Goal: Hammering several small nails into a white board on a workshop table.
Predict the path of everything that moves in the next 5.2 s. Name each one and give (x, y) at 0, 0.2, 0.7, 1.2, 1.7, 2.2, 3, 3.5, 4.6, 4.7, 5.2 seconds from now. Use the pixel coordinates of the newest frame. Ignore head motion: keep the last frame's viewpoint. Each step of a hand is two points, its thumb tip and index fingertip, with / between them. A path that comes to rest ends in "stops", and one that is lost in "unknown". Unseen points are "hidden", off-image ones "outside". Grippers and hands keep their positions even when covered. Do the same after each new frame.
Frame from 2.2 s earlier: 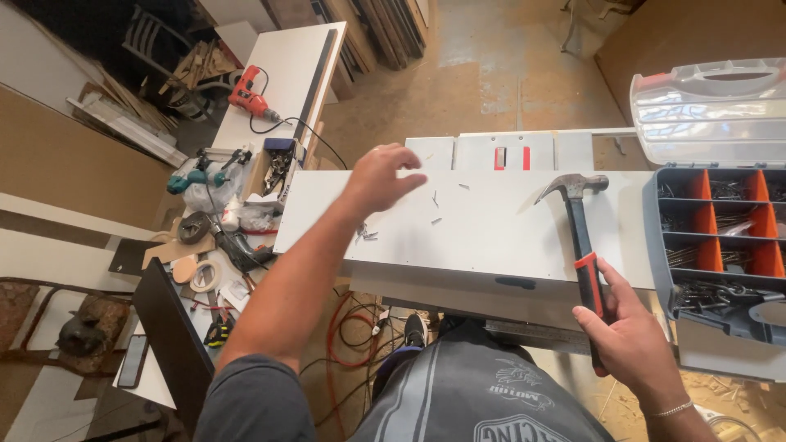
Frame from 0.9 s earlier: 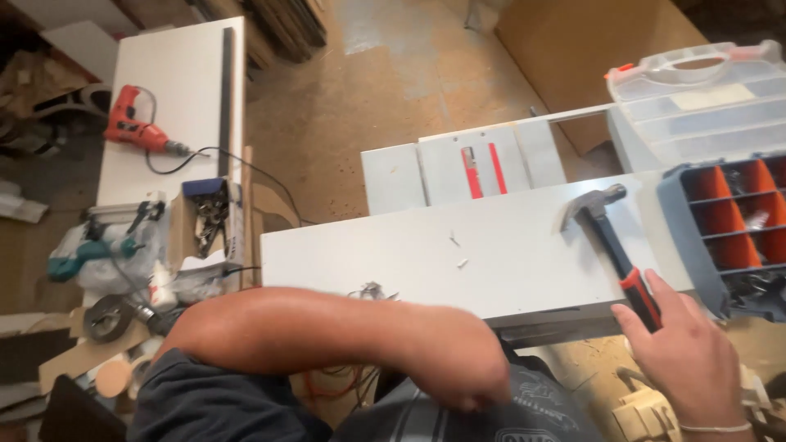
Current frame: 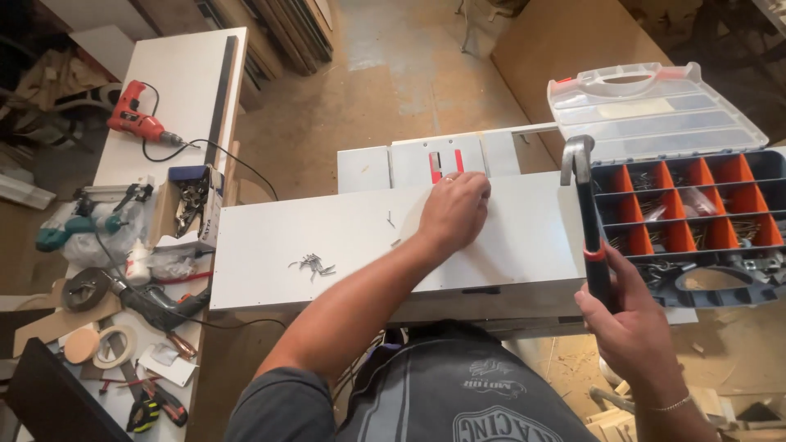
claw hammer with black and red handle: (593, 243) (603, 250) (589, 243) (573, 233) (558, 243) (561, 239) (565, 233) (558, 236) (550, 236) stops
left hand: (475, 201)/(480, 203) (487, 188)/(491, 188) (495, 185)/(498, 181) (499, 185)/(504, 181) (499, 187)/(505, 182) (498, 185)/(505, 181) (496, 189)/(497, 173) (495, 188)/(496, 173) (486, 179)/(492, 167) stops
right hand: (581, 298)/(591, 247) (597, 305)/(601, 254) (594, 290)/(586, 249) (587, 275)/(585, 231) (575, 281)/(571, 238) (575, 278)/(573, 237) (574, 274)/(576, 232) (572, 274)/(571, 235) (560, 276)/(561, 233) (558, 276)/(558, 235) (556, 276)/(554, 234)

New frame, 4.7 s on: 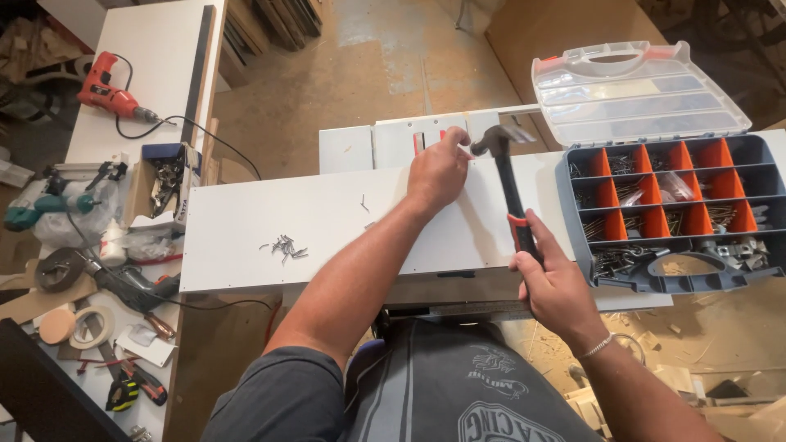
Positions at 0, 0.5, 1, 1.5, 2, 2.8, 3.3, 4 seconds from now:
claw hammer with black and red handle: (517, 215) (512, 216) (537, 212) (568, 287) (547, 304) (516, 309) (480, 303) (486, 274)
small steel nail: hidden hidden hidden (363, 202) (363, 207) (361, 167) hidden hidden
left hand: (457, 157)/(464, 143) (459, 156)/(463, 138) (463, 159)/(466, 152) (369, 150)/(376, 162) (363, 205)/(363, 188) (367, 180)/(362, 181) (287, 367)/(290, 365) (311, 375)/(295, 368)
right hand: (523, 255)/(526, 214) (520, 255)/(522, 213) (544, 256)/(549, 207) (576, 341)/(583, 282) (559, 357)/(562, 301) (512, 363)/(531, 315) (464, 354)/(493, 312) (472, 321)/(496, 278)

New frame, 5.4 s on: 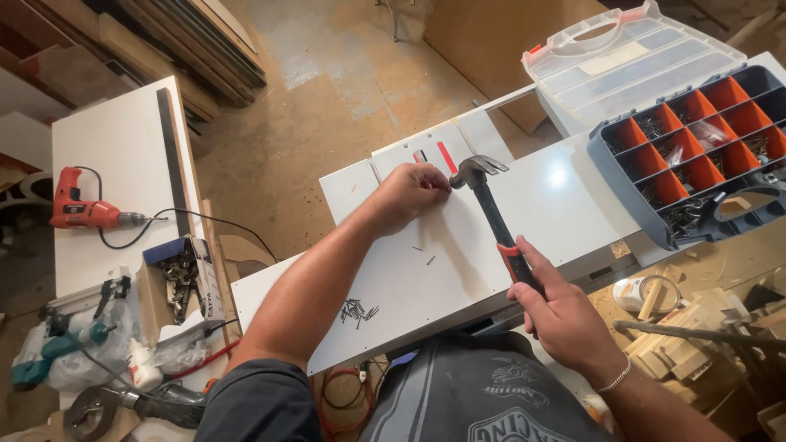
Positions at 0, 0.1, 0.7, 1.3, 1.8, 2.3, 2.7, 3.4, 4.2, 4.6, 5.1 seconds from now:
claw hammer with black and red handle: (505, 242) (499, 240) (504, 242) (497, 248) (497, 244) (502, 239) (496, 239) (483, 248) (482, 245) (480, 244) (479, 250)
small steel nail: (448, 189) (447, 189) (446, 188) (445, 193) (443, 192) (444, 190) (441, 190) (431, 198) hidden hidden hidden
left hand: (445, 194)/(449, 196) (445, 194)/(448, 197) (442, 194)/(447, 199) (443, 197)/(447, 199) (442, 195)/(439, 204) (443, 193)/(439, 203) (439, 196)/(439, 196) (425, 211)/(436, 196) (431, 215)/(439, 194) stops
right hand: (522, 286)/(515, 237) (518, 285)/(511, 235) (515, 288)/(514, 242) (511, 291)/(508, 246) (510, 287)/(508, 243) (510, 283)/(509, 238) (513, 283)/(513, 242) (502, 287)/(502, 246) stops

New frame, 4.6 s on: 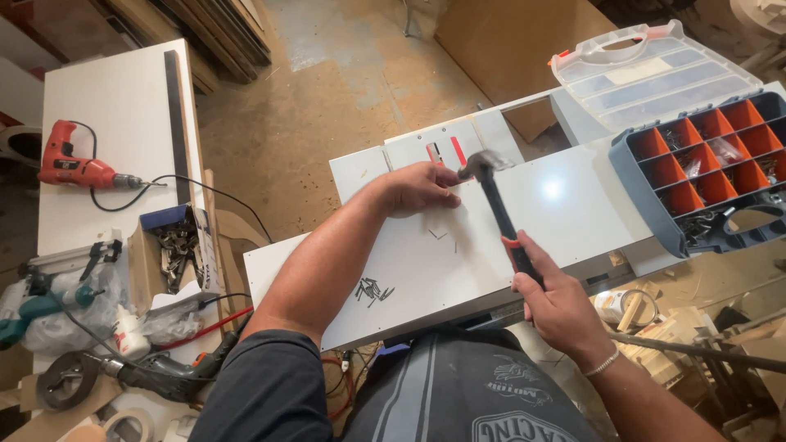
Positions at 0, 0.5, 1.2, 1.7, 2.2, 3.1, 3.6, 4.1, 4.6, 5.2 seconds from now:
claw hammer with black and red handle: (508, 235) (506, 241) (563, 249) (591, 248) (599, 225) (570, 232) (519, 263) (482, 262) (466, 256) (462, 256)
small steel nail: (456, 244) (456, 244) (456, 244) (495, 186) (557, 256) (452, 205) (423, 194) (391, 198) (388, 200) (386, 206)
left hand: (458, 203)/(464, 184) (459, 205)/(464, 188) (440, 191)/(425, 200) (451, 198)/(440, 194) (500, 268)/(485, 268) (406, 207)/(409, 208) (405, 196)/(414, 200) (404, 199)/(413, 200) (409, 202)/(417, 202) (410, 203)/(415, 205)
right hand: (524, 276)/(522, 237) (523, 281)/(522, 242) (573, 297)/(571, 249) (605, 296)/(601, 250) (615, 270)/(606, 225) (588, 277)/(578, 232) (534, 310)/(527, 263) (495, 308)/(493, 261) (479, 302)/(478, 254) (478, 302)/(477, 252)

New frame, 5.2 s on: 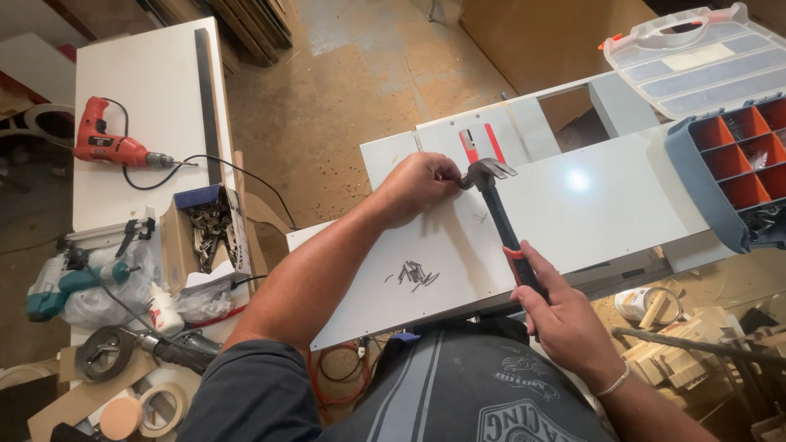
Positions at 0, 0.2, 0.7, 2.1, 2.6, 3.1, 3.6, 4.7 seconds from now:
claw hammer with black and red handle: (511, 244) (526, 240) (523, 241) (514, 235) (503, 242) (502, 239) (579, 242) (590, 218)
left hand: (456, 188)/(461, 191) (451, 188)/(459, 192) (450, 190)/(459, 185) (431, 199)/(455, 194) (432, 200)/(456, 193) (436, 198)/(454, 192) (501, 172)/(473, 180) (501, 199)/(478, 166)
right hand: (527, 291)/(525, 241) (530, 290)/(532, 240) (536, 289)/(533, 240) (525, 287)/(525, 234) (522, 287)/(512, 240) (525, 285)/(513, 236) (586, 300)/(591, 245) (621, 258)/(592, 214)

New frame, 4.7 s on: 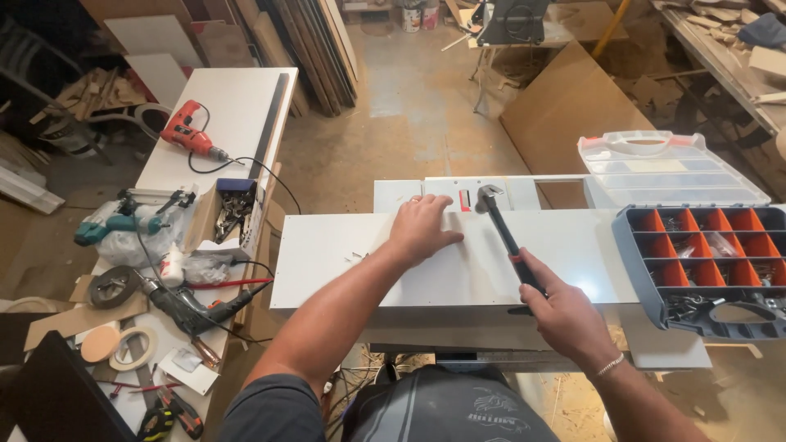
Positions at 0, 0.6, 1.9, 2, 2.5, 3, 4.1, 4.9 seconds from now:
claw hammer with black and red handle: (513, 252) (545, 309) (542, 317) (542, 319) (501, 312) (440, 303) (386, 260) (374, 265)
small steel nail: hidden (466, 249) (443, 259) (404, 224) (351, 192) (373, 211) (372, 211) (365, 211)
left hand: (460, 235)/(450, 205) (467, 260)/(457, 255) (438, 256)/(443, 260) (404, 227)/(406, 227) (352, 194)/(351, 193) (370, 213)/(374, 214) (366, 211)/(371, 215) (364, 211)/(363, 215)
right hand: (528, 287)/(518, 251) (550, 354)/(556, 311) (544, 365)/(553, 321) (543, 367)/(554, 323) (486, 356)/(522, 314) (421, 349)/(455, 306) (374, 298)/(397, 262) (363, 302)/(388, 267)

